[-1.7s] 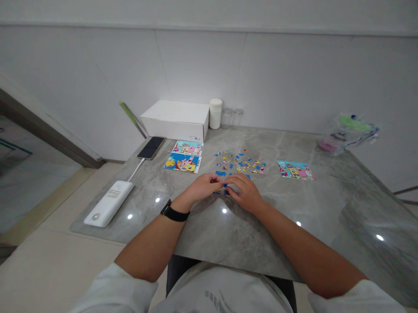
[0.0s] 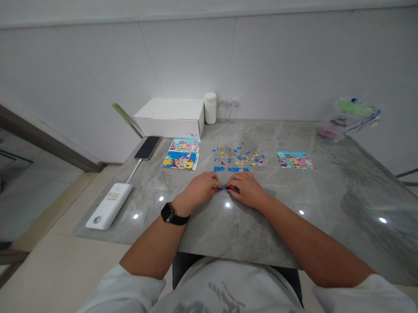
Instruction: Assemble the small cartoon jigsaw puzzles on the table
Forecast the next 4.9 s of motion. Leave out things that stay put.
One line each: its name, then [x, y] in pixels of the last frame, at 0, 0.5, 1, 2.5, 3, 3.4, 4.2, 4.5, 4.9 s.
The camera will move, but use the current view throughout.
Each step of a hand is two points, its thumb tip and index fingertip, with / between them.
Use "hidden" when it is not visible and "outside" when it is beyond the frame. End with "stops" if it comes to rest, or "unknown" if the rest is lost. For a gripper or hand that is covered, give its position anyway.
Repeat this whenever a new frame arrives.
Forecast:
blue and yellow puzzle piece: hidden hidden hidden hidden [228, 152] [227, 153] [220, 162] [217, 163] [218, 165]
left hand: [217, 189]/[223, 191] [219, 187]/[224, 188] [219, 178]/[222, 179] [211, 164]/[198, 170] [209, 163]/[197, 168] [209, 163]/[201, 165] [220, 166]/[217, 165] [218, 166]/[215, 169] [217, 168]/[215, 171]
right hand: [228, 190]/[226, 189] [243, 172]/[239, 170] [259, 170]/[255, 169] [255, 164]/[251, 161] [231, 155]/[227, 153] [230, 156]/[229, 155] [220, 161]/[222, 161] [217, 163]/[219, 163] [219, 166]/[219, 166]

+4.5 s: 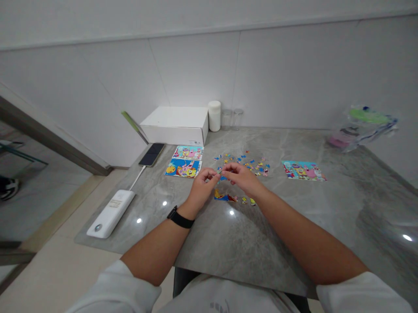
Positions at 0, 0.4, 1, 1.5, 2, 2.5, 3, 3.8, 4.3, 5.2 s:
blue and yellow puzzle piece: [219, 173] [220, 175] [217, 183] stops
left hand: [220, 176]/[217, 179] [220, 178]/[218, 181] [215, 193]/[212, 188] [215, 194]/[212, 191] [216, 192]/[215, 189] [216, 193]/[217, 188] [216, 193]/[216, 190] [216, 188]/[216, 186] [216, 184]/[219, 179] [217, 184]/[219, 182]
right hand: [220, 173]/[222, 173] [221, 176]/[222, 175] [221, 185]/[219, 184] [219, 186]/[218, 186] [221, 185]/[219, 184] [223, 184]/[221, 182] [221, 187]/[221, 187] [227, 180]/[225, 180] [229, 179]/[228, 177] [231, 175]/[230, 173]

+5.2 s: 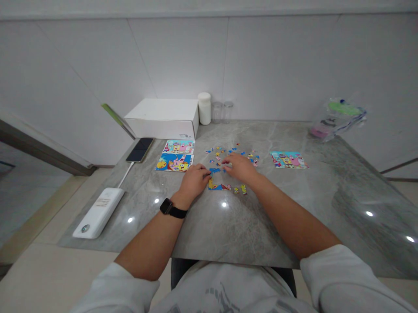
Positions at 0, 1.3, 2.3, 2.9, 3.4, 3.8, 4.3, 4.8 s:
blue puzzle edge piece with yellow patch: hidden hidden hidden [241, 158] [244, 160] [252, 151] [251, 172] [245, 178]
left hand: [210, 176]/[212, 174] [212, 183]/[213, 175] [215, 176]/[218, 174] [215, 176]/[219, 174] [216, 176]/[220, 176] [225, 184]/[229, 183] [245, 199]/[246, 195] [246, 209]/[248, 197]
right hand: [224, 167]/[222, 165] [228, 189]/[226, 189] [260, 154]/[257, 150] [242, 160]/[238, 159] [245, 165]/[244, 163] [251, 155]/[250, 152] [252, 174]/[247, 173] [247, 180]/[244, 179]

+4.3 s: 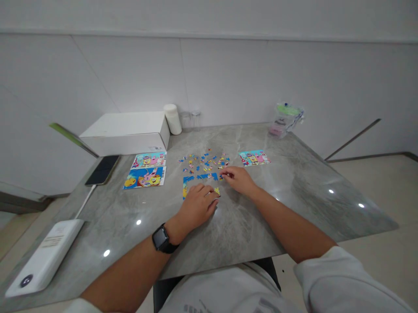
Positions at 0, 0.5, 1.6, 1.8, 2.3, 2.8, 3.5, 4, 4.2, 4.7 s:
left hand: [217, 201]/[219, 198] [220, 211]/[221, 199] [221, 208]/[222, 196] [221, 207]/[222, 195] [221, 208]/[222, 196] [221, 208]/[222, 195] [221, 207]/[222, 196] [217, 205]/[218, 195] [203, 193]/[203, 189] [210, 195]/[210, 192]

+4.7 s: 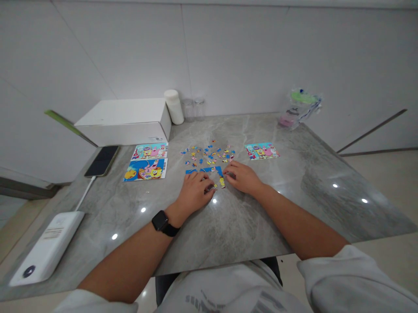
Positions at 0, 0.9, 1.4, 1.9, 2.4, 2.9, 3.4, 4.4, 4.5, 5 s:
left hand: [214, 190]/[213, 186] [214, 189]/[213, 185] [205, 185]/[204, 182] [205, 190]/[204, 188] [207, 191]/[206, 189] [204, 184]/[206, 176] [201, 181]/[205, 174] [199, 178]/[204, 174] [197, 177]/[202, 173] [190, 171]/[192, 162]
right hand: [227, 175]/[222, 175] [227, 172]/[223, 173] [248, 145]/[245, 142] [235, 146]/[235, 146] [240, 147]/[239, 146] [227, 157]/[221, 156] [228, 156]/[226, 155] [225, 150]/[223, 149] [222, 148]/[221, 147] [212, 146]/[209, 145]

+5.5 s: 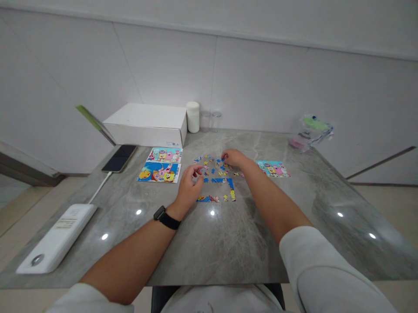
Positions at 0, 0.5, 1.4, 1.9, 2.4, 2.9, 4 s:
small blue puzzle piece: [223, 158] [227, 159] [208, 175] [208, 176] [209, 178] stops
left hand: [200, 176]/[203, 168] [202, 178]/[207, 173] [205, 186]/[207, 183] [205, 188]/[209, 183] [206, 189]/[211, 184] [207, 189]/[210, 184] [209, 191]/[211, 184]
right hand: [227, 162]/[222, 160] [226, 162]/[225, 162] [211, 178]/[210, 178] stops

